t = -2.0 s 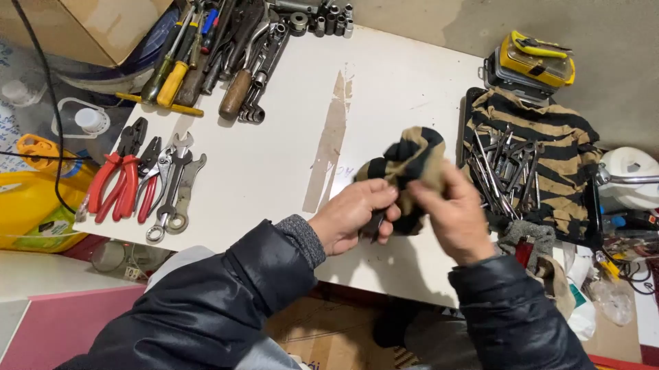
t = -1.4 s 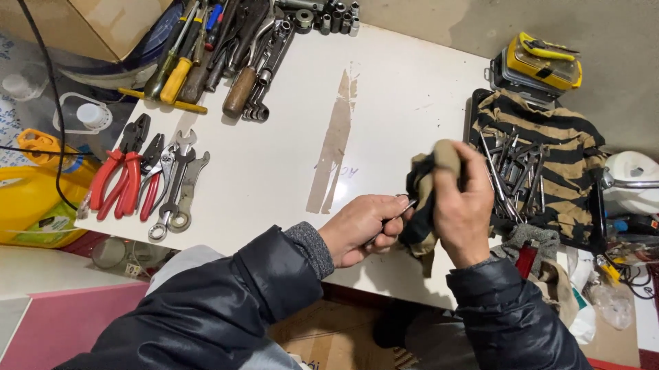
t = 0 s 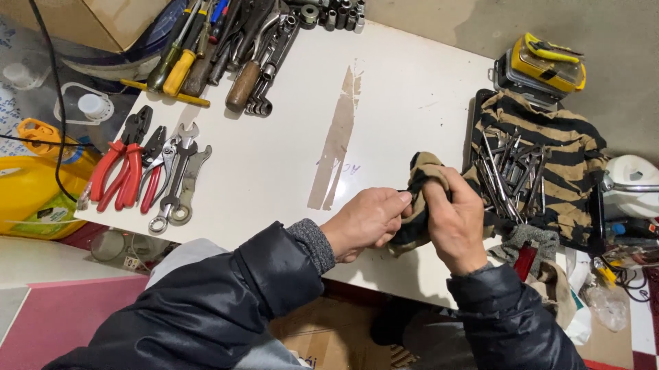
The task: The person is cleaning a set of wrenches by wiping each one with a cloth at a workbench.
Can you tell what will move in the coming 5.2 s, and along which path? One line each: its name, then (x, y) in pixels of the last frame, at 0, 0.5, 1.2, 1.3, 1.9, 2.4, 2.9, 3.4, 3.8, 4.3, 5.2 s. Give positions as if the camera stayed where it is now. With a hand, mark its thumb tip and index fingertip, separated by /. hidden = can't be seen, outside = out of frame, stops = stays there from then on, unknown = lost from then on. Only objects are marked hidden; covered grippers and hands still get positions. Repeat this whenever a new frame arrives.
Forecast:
black and tan striped rag: (420, 200) (419, 196) (423, 197) (422, 205) (432, 217) (431, 214) (432, 216) (429, 220) (420, 213) (433, 207) (426, 210)
steel open-end wrench: (403, 192) (402, 188) (405, 190) (404, 189) (412, 201) (409, 201) (413, 200) (414, 201) (408, 198) (413, 196) (406, 198)
right hand: (426, 183)/(414, 172) (424, 183)/(423, 168) (431, 178)/(425, 164) (435, 177)/(431, 161) (440, 172)/(437, 159) (445, 177)/(446, 160) (442, 179)/(441, 164) (447, 175)/(443, 164) (431, 181)/(424, 169) (442, 174)/(441, 157) (428, 192)/(426, 175)

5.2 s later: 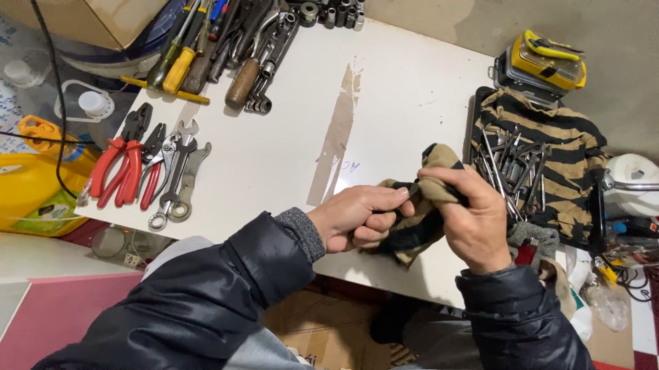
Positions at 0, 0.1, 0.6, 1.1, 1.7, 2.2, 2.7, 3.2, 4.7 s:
black and tan striped rag: (425, 206) (430, 204) (425, 203) (430, 216) (429, 218) (425, 235) (430, 195) (428, 204) (459, 193)
steel open-end wrench: (406, 194) (407, 197) (407, 205) (418, 204) (417, 212) (411, 213) (408, 195) (407, 200) (421, 190)
left hand: (406, 189)/(408, 210) (405, 191)/(406, 212) (407, 217)/(406, 227) (414, 210)/(416, 214) (411, 209)/(414, 228) (401, 211)/(394, 227) (404, 195)/(399, 215) (397, 202)/(397, 211) (408, 197)/(409, 211)
right hand: (428, 188)/(425, 171) (433, 185)/(429, 166) (424, 209)/(412, 190) (440, 179)/(432, 160) (433, 186)/(425, 164) (430, 206)/(415, 176) (442, 194)/(435, 153) (436, 221)/(424, 171) (487, 165)/(472, 157)

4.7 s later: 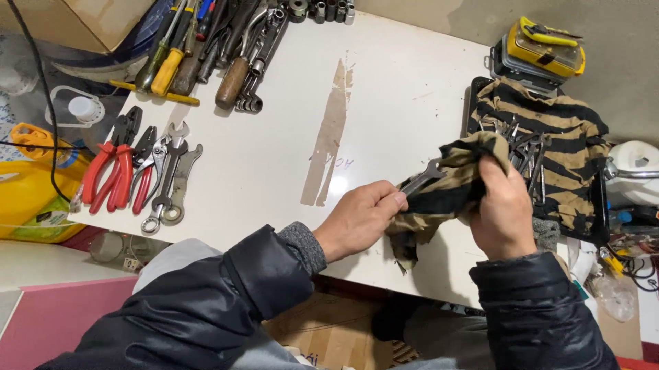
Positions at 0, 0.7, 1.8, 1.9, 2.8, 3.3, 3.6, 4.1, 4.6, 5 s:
black and tan striped rag: (453, 187) (431, 193) (442, 188) (426, 193) (421, 199) (424, 199) (439, 181) (419, 189) (420, 187) (435, 183)
steel open-end wrench: (414, 185) (411, 184) (415, 186) (411, 189) (400, 196) (399, 192) (411, 171) (410, 176) (411, 180) (416, 184)
left hand: (400, 193)/(403, 207) (398, 190)/(404, 210) (402, 195)/(401, 208) (399, 193)/(399, 207) (397, 201)/(387, 214) (396, 196)/(391, 210) (397, 181)/(403, 193) (399, 187)/(404, 205) (398, 188)/(404, 198) (404, 197)/(412, 206)
right hand: (480, 158)/(465, 150) (433, 182)/(437, 157) (456, 165)/(458, 145) (433, 172)/(432, 155) (444, 169)/(444, 154) (433, 169)/(437, 154) (478, 151)/(458, 139) (420, 176)/(417, 166) (418, 181)/(414, 174) (449, 161)/(446, 160)

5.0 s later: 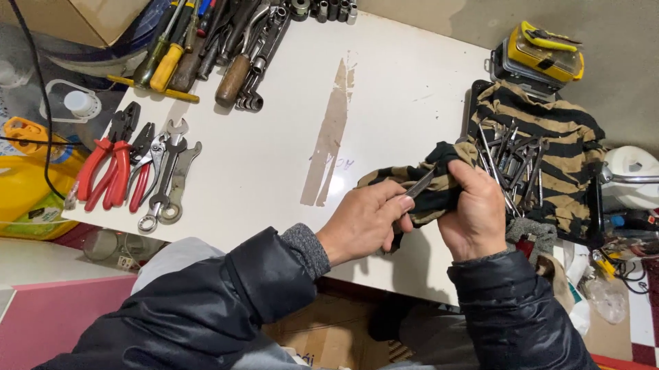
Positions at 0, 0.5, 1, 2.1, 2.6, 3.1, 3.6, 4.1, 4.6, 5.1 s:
black and tan striped rag: (437, 185) (433, 187) (417, 196) (426, 200) (417, 199) (408, 204) (409, 205) (416, 197) (431, 192) (446, 179)
steel open-end wrench: (418, 186) (416, 184) (419, 175) (414, 179) (411, 178) (419, 172) (420, 170) (417, 181) (415, 185) (408, 180)
left hand: (406, 199)/(414, 207) (406, 195)/(414, 207) (400, 196)/(407, 208) (405, 192)/(402, 182) (406, 188)/(402, 180) (402, 191)/(400, 183) (404, 190)/(400, 181) (403, 191)/(407, 192) (415, 191)/(418, 197) (396, 188)/(401, 203)
right hand: (451, 163)/(447, 162) (443, 162)/(439, 159) (417, 179)/(416, 180) (443, 167)/(442, 160) (426, 170)/(425, 166) (410, 181)/(410, 175) (409, 180)/(410, 174) (417, 187)/(418, 175) (439, 174)/(439, 163) (471, 157)/(460, 140)

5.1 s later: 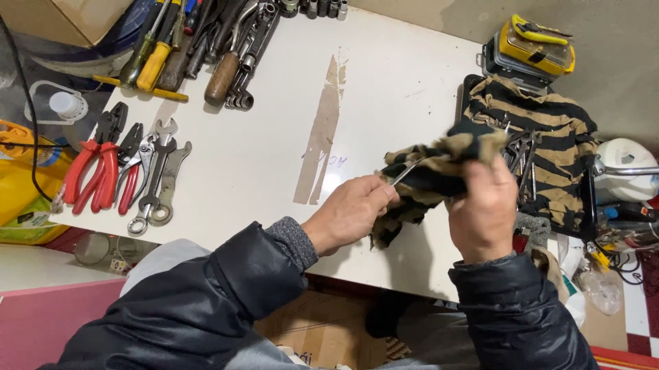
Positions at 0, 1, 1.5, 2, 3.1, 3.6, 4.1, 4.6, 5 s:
black and tan striped rag: (438, 175) (420, 170) (424, 204) (427, 193) (414, 194) (425, 160) (443, 156) (437, 171) (418, 175)
steel open-end wrench: (401, 177) (397, 189) (412, 193) (415, 190) (397, 183) (392, 194) (397, 184) (403, 176) (401, 192)
left hand: (389, 185)/(394, 199) (389, 193)/(389, 216) (401, 199)/(408, 217) (409, 191)/(410, 210) (386, 187)/(396, 207) (392, 184)/(399, 201) (393, 182)/(400, 197) (395, 175)/(401, 196) (394, 189)/(399, 208)
right hand: (462, 152)/(451, 135) (409, 174)/(405, 152) (444, 160)/(429, 164) (431, 154)/(433, 161) (430, 149)/(417, 153) (422, 156)/(417, 161) (443, 147)/(430, 139) (481, 136)/(446, 131) (419, 157)/(407, 163)

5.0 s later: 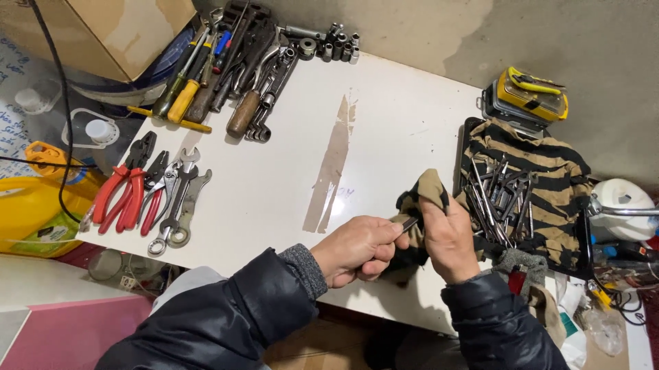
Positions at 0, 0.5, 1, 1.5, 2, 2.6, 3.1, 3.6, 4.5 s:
black and tan striped rag: (420, 211) (416, 209) (438, 187) (427, 203) (403, 195) (414, 193) (422, 195) (413, 223) (432, 196)
steel open-end wrench: (405, 227) (401, 229) (400, 216) (404, 218) (394, 214) (395, 212) (405, 219) (399, 225) (397, 204)
left hand: (398, 224)/(402, 242) (397, 226)/(401, 238) (391, 217)/(395, 231) (398, 215)/(400, 230) (393, 210)/(396, 223) (393, 212)/(392, 229) (403, 225)/(401, 242) (393, 227)/(385, 242) (389, 212)/(395, 229)
right hand: (422, 194)/(410, 198) (421, 191)/(412, 210) (438, 166)/(422, 166) (442, 176)/(433, 168) (402, 194)/(402, 183) (421, 216)/(416, 180) (416, 193)/(426, 172) (404, 207)/(408, 189) (425, 190)/(438, 184)

